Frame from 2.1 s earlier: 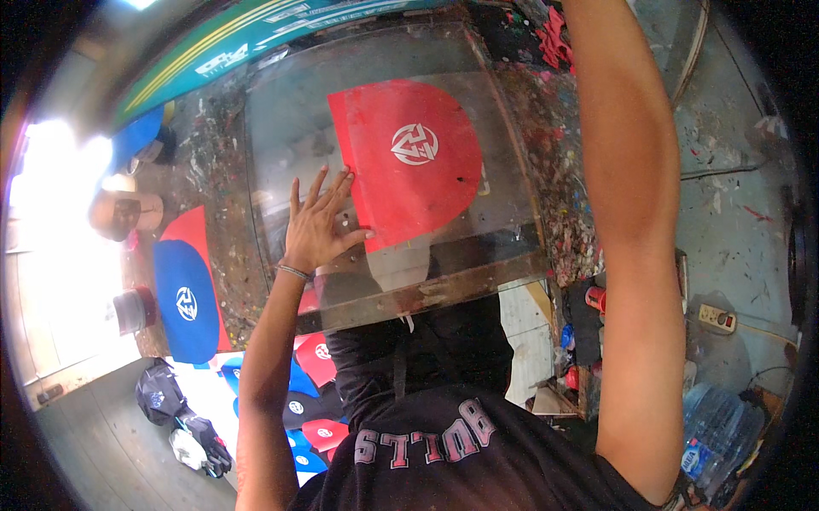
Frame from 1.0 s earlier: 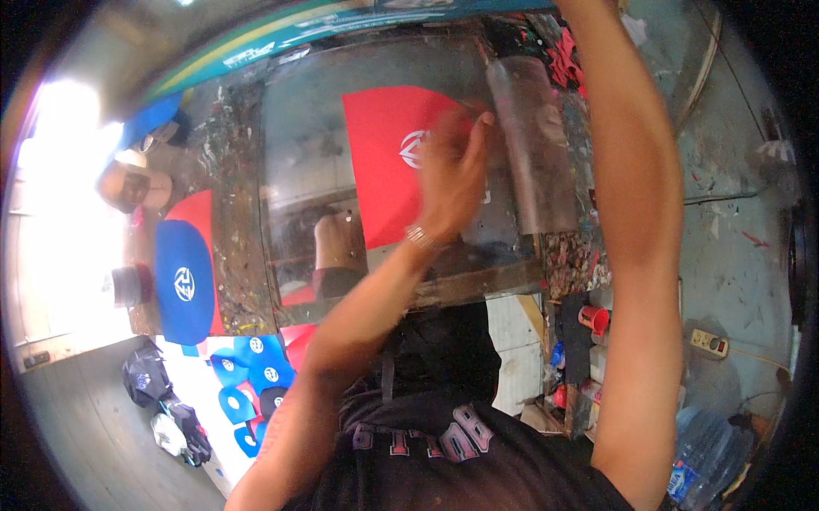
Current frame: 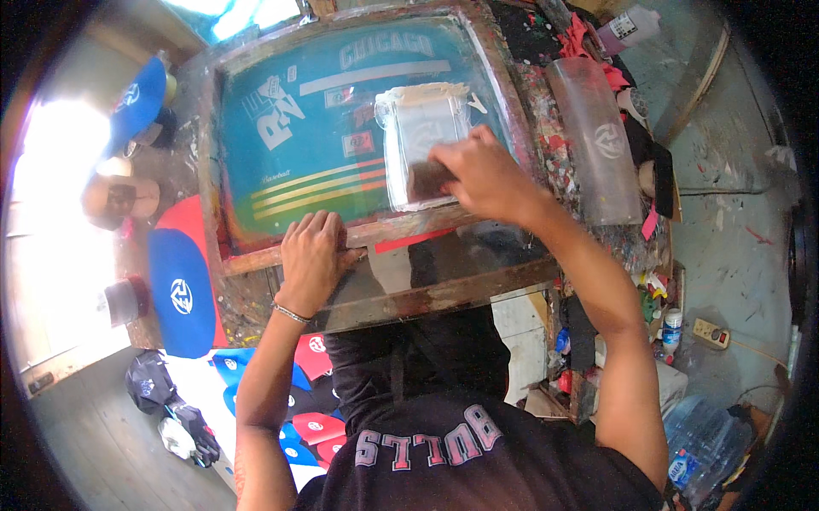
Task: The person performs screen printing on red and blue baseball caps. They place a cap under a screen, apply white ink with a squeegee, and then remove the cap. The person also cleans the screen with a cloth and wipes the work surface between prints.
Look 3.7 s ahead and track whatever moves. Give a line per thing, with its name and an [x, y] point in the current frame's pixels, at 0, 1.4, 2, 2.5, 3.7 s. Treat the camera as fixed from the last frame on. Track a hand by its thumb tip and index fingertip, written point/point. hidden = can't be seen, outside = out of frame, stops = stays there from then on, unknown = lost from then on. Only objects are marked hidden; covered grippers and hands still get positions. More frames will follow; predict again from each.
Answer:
wooden screen printing frame: [358, 134] [362, 122] [360, 123] [363, 122] [373, 99]
wooden squeegee: [433, 176] [433, 168] [430, 140] [419, 79] [456, 148]
left hand: [358, 253]/[337, 236] [361, 245]/[334, 229] [362, 249]/[335, 232] [361, 251]/[334, 232] [330, 209]/[284, 194]
right hand: [448, 180]/[438, 164] [449, 171]/[436, 151] [439, 148]/[432, 126] [429, 82]/[414, 64] [427, 172]/[466, 122]

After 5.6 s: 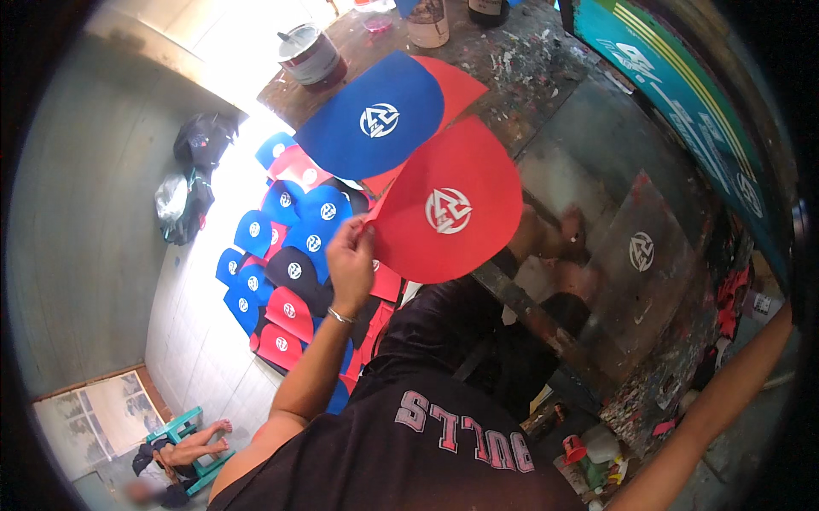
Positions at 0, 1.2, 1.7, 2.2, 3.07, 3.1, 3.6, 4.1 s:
wooden screen printing frame: hidden hidden hidden [686, 103] [692, 102] [691, 100] [700, 111] [706, 133]
red cap panel: [448, 204] [363, 113] [363, 113] [363, 113] [396, 110] [396, 108] [403, 114] [448, 120]
red cap panel: [454, 87] [454, 87] [450, 79] [449, 77] [482, 104] [495, 93] [519, 189] [574, 221]
blue cap panel: [375, 120] [375, 120] [375, 120] [375, 120] [458, 154] [455, 165] [460, 149] [474, 160]
left hand: [367, 226]/[367, 217] [495, 132]/[457, 99] [475, 110]/[468, 96] [470, 101]/[464, 97] [502, 43]/[496, 45] [499, 32]/[498, 37] [480, 86]/[469, 59] [554, 254]/[583, 203]

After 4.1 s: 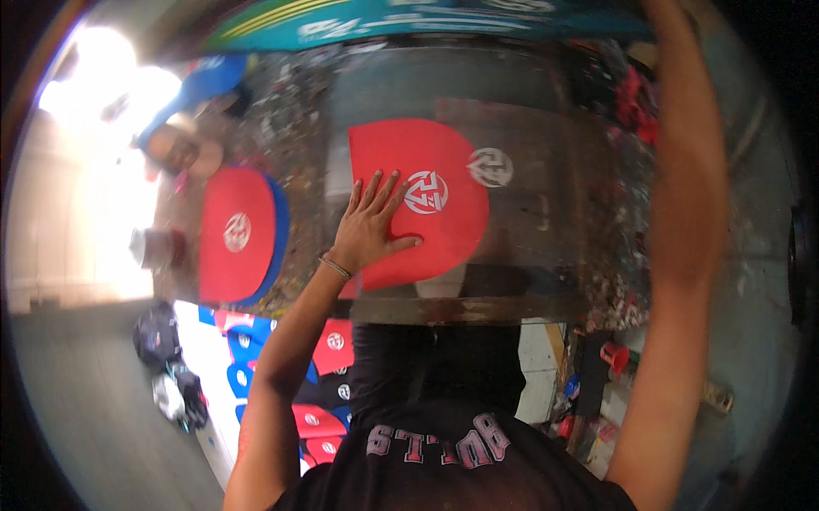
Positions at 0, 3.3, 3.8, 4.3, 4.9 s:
wooden screen printing frame: [409, 18] [409, 20] [425, 13] [431, 125] [423, 139]
wooden squeegee: hidden hidden hidden [504, 202] [484, 179]
clear film with logo: [512, 185] [563, 143] [620, 158] [596, 135] [596, 135]
red cap panel: [416, 198] [457, 249] stops
left hand: [418, 241]/[406, 180] [596, 182]/[597, 180] [633, 205]/[620, 187] [383, 232]/[359, 208] [394, 251]/[368, 229]
right hand: outside outside outside [485, 220]/[512, 186] [497, 187]/[491, 166]

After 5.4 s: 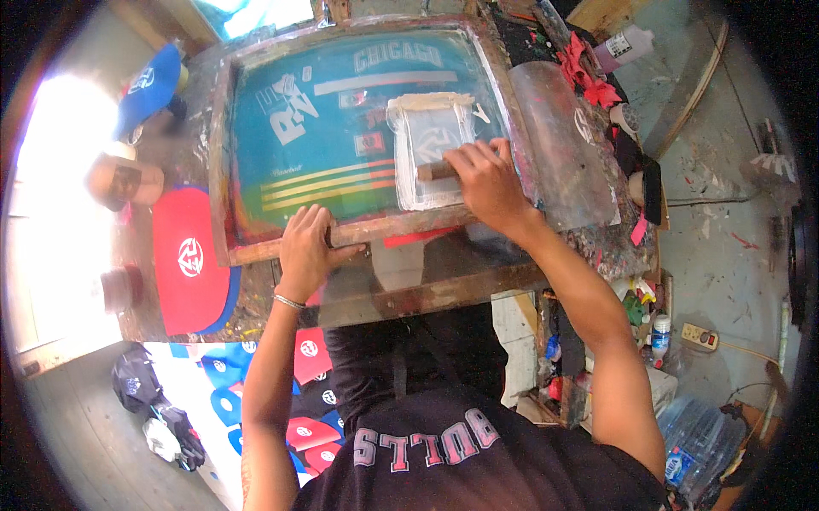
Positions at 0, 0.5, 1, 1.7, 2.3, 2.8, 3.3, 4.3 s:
wooden squeegee: [439, 170] [426, 82] [435, 82] [447, 97] [436, 156] [431, 100] [436, 101] [437, 183]
right hand: [464, 173]/[448, 156] [440, 85]/[429, 69] [446, 89]/[435, 72] [456, 106]/[451, 84] [453, 158]/[437, 141] [447, 107]/[433, 91] [445, 108]/[437, 92] [449, 194]/[449, 175]

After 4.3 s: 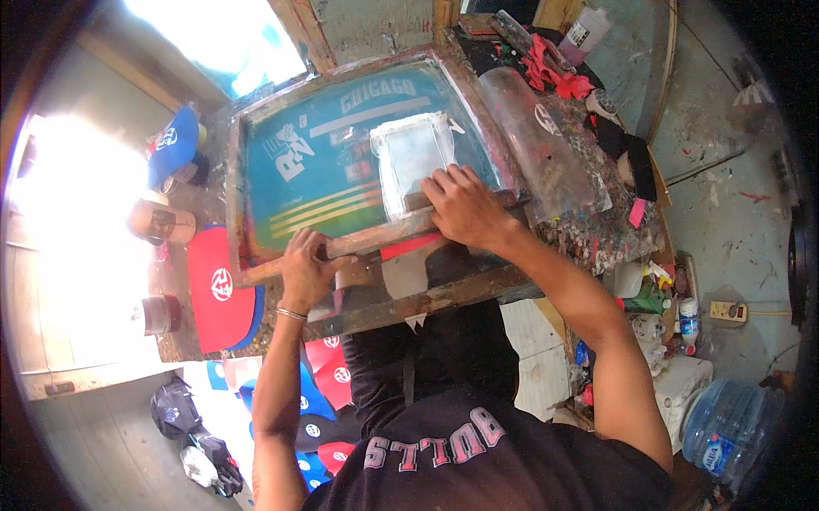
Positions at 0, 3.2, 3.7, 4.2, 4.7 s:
wooden screen printing frame: [365, 153] hidden [319, 73] [336, 49] [356, 143]
clear film with logo: [540, 138] [540, 138] [540, 138] [523, 155] [461, 102]
red cap panel: [409, 245] [298, 373] hidden hidden hidden
left hand: [353, 260]/[326, 247] [317, 373]/[306, 374] [234, 188]/[187, 169] [501, 146]/[492, 144] [360, 245]/[335, 228]

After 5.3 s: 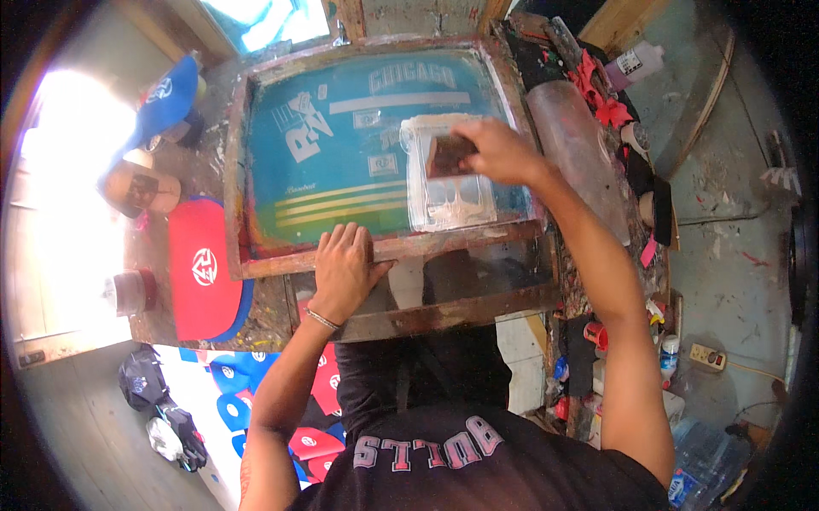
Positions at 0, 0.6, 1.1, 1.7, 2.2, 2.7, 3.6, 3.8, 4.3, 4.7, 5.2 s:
wooden screen printing frame: [381, 147] [379, 145] [380, 146] [384, 143] [380, 149] [377, 149] [380, 151] [383, 149] [276, 160] stops
wooden squeegee: [449, 155] [467, 108] [431, 132] [472, 103] [481, 168] [461, 182] [442, 204] [447, 200] [292, 201] [82, 259] [99, 232]
ink stirring stick: hidden hidden hidden hidden hidden hidden hidden hidden [90, 312] [112, 287] [100, 293]
left hand: [389, 264]/[366, 246] [388, 265]/[366, 248] [388, 265]/[362, 250] [389, 264]/[362, 248] [387, 265]/[363, 249] [391, 263]/[364, 250] [390, 268]/[367, 252] [391, 266]/[368, 249] [197, 309]/[185, 304] [115, 291]/[112, 290] [103, 291]/[103, 292]
right hand: [461, 163]/[456, 142] [475, 119]/[473, 98] [442, 140]/[429, 121] [478, 112]/[471, 94] [488, 175]/[490, 158] [465, 188]/[477, 181] [447, 209]/[432, 200] [448, 194]/[435, 196] [289, 180]/[294, 199] [76, 253]/[80, 259] [112, 244]/[107, 235]

